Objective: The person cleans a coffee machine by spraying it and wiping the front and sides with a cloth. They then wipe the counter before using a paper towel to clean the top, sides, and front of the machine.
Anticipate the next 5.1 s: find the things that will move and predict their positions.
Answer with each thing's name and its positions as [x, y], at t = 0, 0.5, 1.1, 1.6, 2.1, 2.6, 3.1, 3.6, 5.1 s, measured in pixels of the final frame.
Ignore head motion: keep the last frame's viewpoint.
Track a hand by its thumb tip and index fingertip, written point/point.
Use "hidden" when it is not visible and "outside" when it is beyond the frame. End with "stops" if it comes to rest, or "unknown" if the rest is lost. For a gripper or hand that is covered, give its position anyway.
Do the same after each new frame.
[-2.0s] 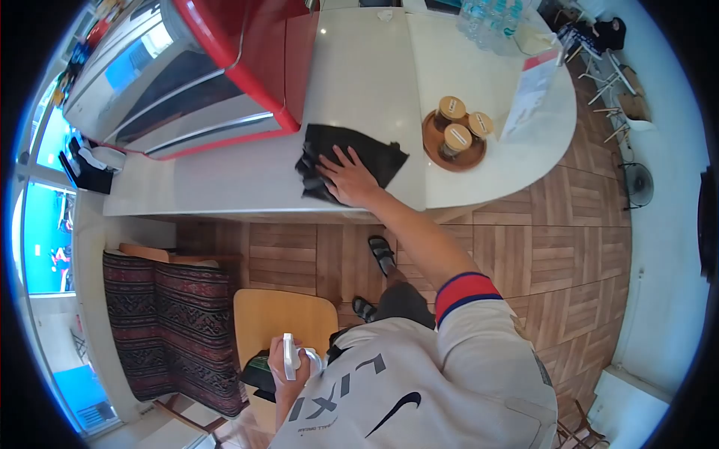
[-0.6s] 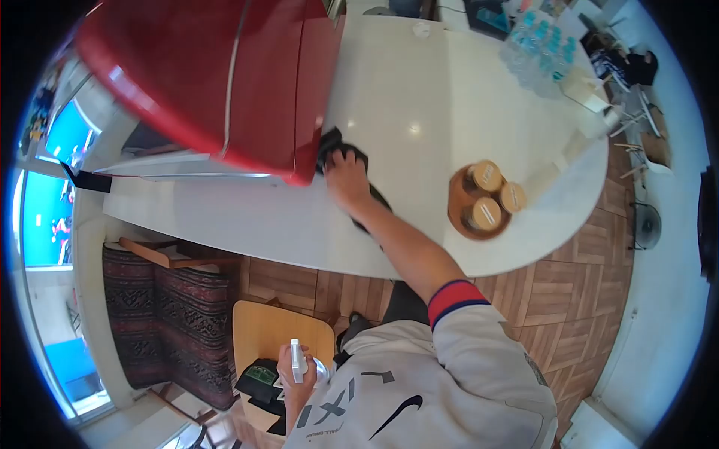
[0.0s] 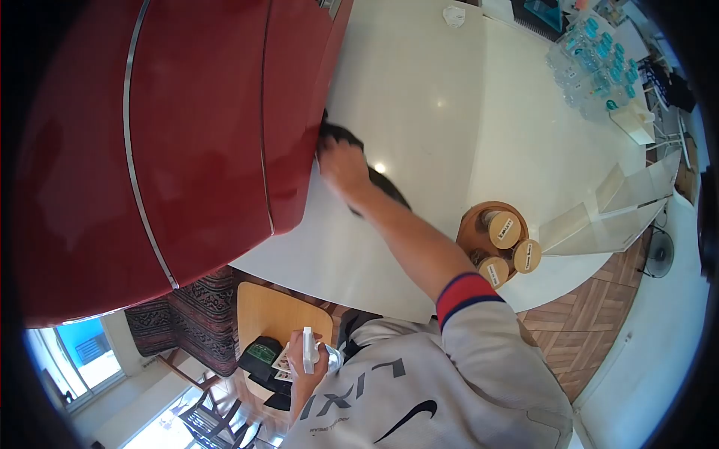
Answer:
dark cleaning cloth: [359, 168] [372, 168] [365, 220] [361, 183] [425, 168] [429, 158] [404, 44] [396, 70] [323, 256]
clear spray bottle with white trigger: [316, 352] [320, 349] [314, 347] [304, 353] [298, 354] [293, 344] [292, 349] [298, 351] [273, 407]
left hand: [321, 347]/[317, 339] [323, 344]/[320, 336] [324, 344]/[320, 336] [312, 350]/[309, 343] [305, 349]/[302, 342] [301, 340]/[298, 333] [300, 346]/[291, 339] [306, 347]/[300, 340] [277, 407]/[272, 402]
right hand: [323, 160]/[324, 152] [324, 164]/[319, 150] [340, 227]/[325, 206] [342, 175]/[338, 159] [423, 154]/[432, 142] [403, 142]/[415, 133] [382, 20]/[388, 19] [344, 54]/[351, 52] [333, 284]/[335, 262]

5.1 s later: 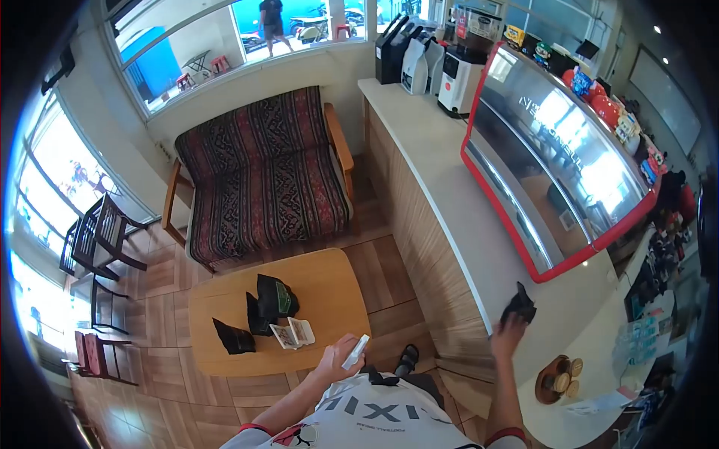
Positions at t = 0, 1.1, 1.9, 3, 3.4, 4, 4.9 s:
dark cleaning cloth: [518, 306] [517, 330] outside outside outside outside [630, 420]
clear spray bottle with white trigger: [355, 352] [345, 357] [370, 389] outside outside outside hidden
left hand: [363, 356]/[364, 347] [352, 361]/[353, 353] [371, 396]/[378, 388] outside outside unknown
right hand: [500, 324]/[515, 315] [510, 326]/[520, 318] outside outside outside outside unknown

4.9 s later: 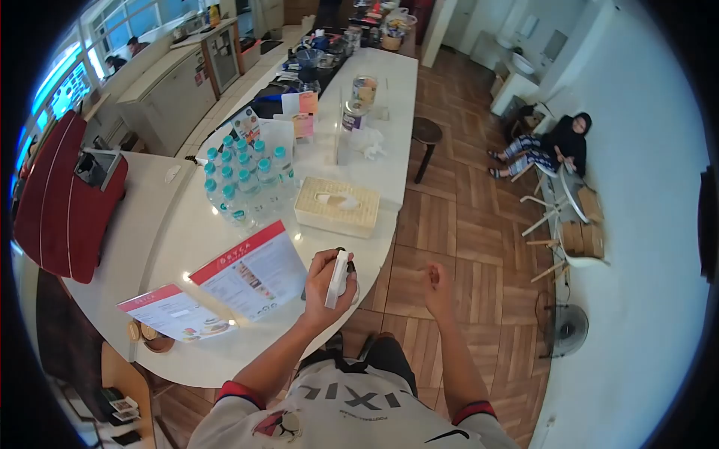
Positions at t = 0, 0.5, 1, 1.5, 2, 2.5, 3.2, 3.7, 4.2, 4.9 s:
dark cleaning cloth: [349, 269] [322, 264] [329, 286] [249, 411] [154, 375] [112, 350] [99, 323] stops
clear spray bottle with white trigger: [338, 281] [355, 249] [317, 329] outside outside [75, 390] [45, 312] [34, 282] [31, 268] [31, 273]
crumpled white paper towel: [367, 141] [368, 147] [393, 188] [244, 429] [107, 385] [61, 349] [47, 302] [37, 284] hidden hidden
left hand: [352, 275]/[351, 258] [359, 240]/[344, 227] [323, 318]/[311, 300] outside outside/[119, 444] [71, 381]/[72, 377] [43, 302]/[44, 296] [35, 286]/[35, 280] [31, 271]/[32, 267] [32, 275]/[33, 271]
right hand: [423, 270]/[429, 262] [361, 153]/[358, 139] [406, 175]/[387, 175] [240, 434]/[226, 413] [109, 392]/[104, 384] [60, 353]/[61, 344] [48, 298]/[48, 289] [36, 289]/[37, 282] unknown

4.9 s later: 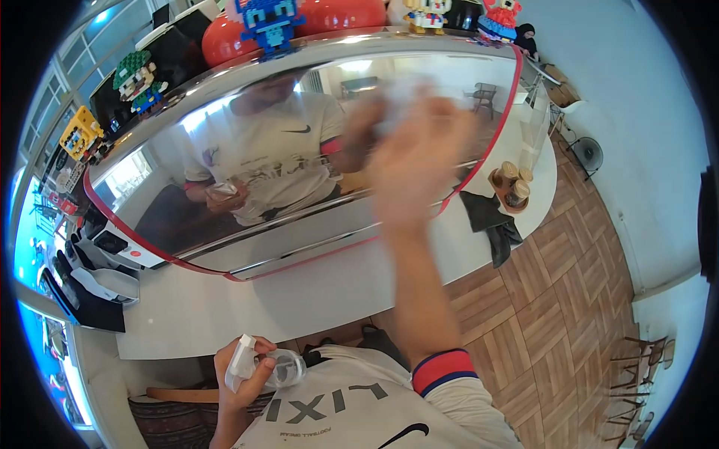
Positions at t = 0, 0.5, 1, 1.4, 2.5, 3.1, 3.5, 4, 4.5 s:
clear spray bottle with white trigger: [262, 365] [236, 305] [215, 307] [180, 360] [180, 349] [184, 367] [182, 368] [188, 368] [210, 359]
crumpled white paper towel: [411, 99] [439, 106] [394, 121] [237, 165] [172, 199] [164, 232] [171, 249] [229, 145] [397, 89]
left hand: [275, 362]/[265, 352] [249, 282]/[243, 279] [227, 288]/[225, 285] [182, 350]/[184, 346] [190, 341]/[190, 336] [192, 361]/[193, 357] [191, 364]/[191, 361] [196, 363]/[195, 359] [217, 356]/[219, 335]
right hand: [402, 117]/[417, 81] [433, 128]/[441, 90] [381, 148]/[378, 105] [242, 193]/[238, 159] [180, 228]/[162, 206] [165, 248]/[145, 230] [186, 255]/[169, 239] [224, 172]/[219, 129] [348, 124]/[362, 86]

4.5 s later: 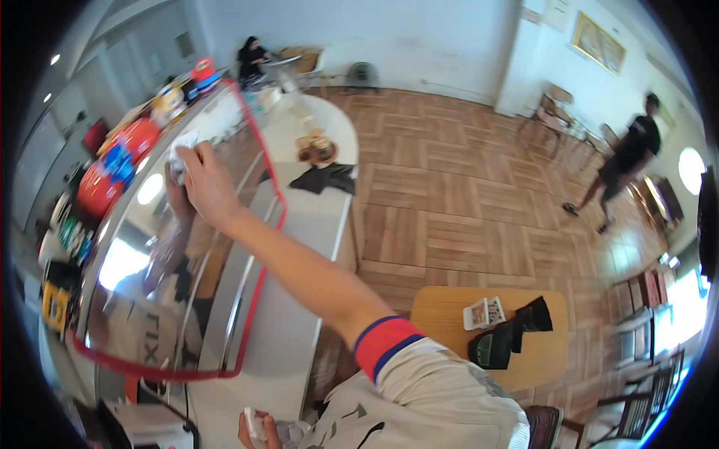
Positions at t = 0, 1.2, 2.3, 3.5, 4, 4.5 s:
clear spray bottle with white trigger: [273, 430] [250, 174] [296, 343] [261, 395] [285, 438] [287, 410]
crumpled white paper towel: [185, 153] [247, 109] [256, 124] [212, 291] [220, 304] [245, 278]
left hand: [270, 420]/[257, 409] [250, 145]/[245, 153] [293, 331]/[290, 336] [246, 386]/[248, 389] [269, 427]/[272, 434] [273, 400]/[274, 406]
right hand: [180, 187]/[172, 166] [249, 110]/[244, 101] [255, 137]/[255, 120] [224, 287]/[215, 273] [227, 299]/[227, 289] [260, 272]/[254, 265]

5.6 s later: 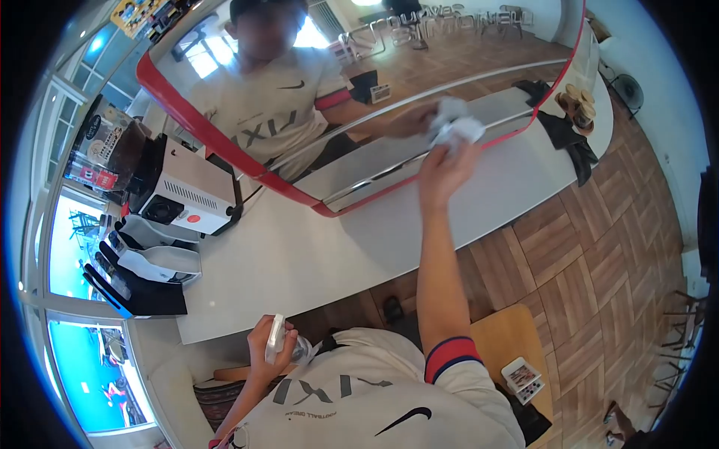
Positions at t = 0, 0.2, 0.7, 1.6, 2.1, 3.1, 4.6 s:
clear spray bottle with white trigger: [284, 342] [281, 340] [275, 338] [266, 342] [272, 346] [299, 329] [339, 331]
crumpled white paper towel: [458, 132] [309, 187] [322, 188] [294, 196] [320, 217] [391, 174] [380, 106]
left hand: [295, 331]/[290, 329] [291, 329]/[286, 327] [285, 329]/[281, 327] [273, 337]/[270, 333] [277, 339]/[274, 336] [311, 319]/[306, 315] [351, 318]/[343, 315]
right hand: [424, 152]/[432, 136] [332, 191]/[332, 178] [331, 196]/[329, 177] [290, 213]/[286, 194] [335, 223]/[319, 211] [387, 188]/[390, 178] [398, 122]/[401, 106]

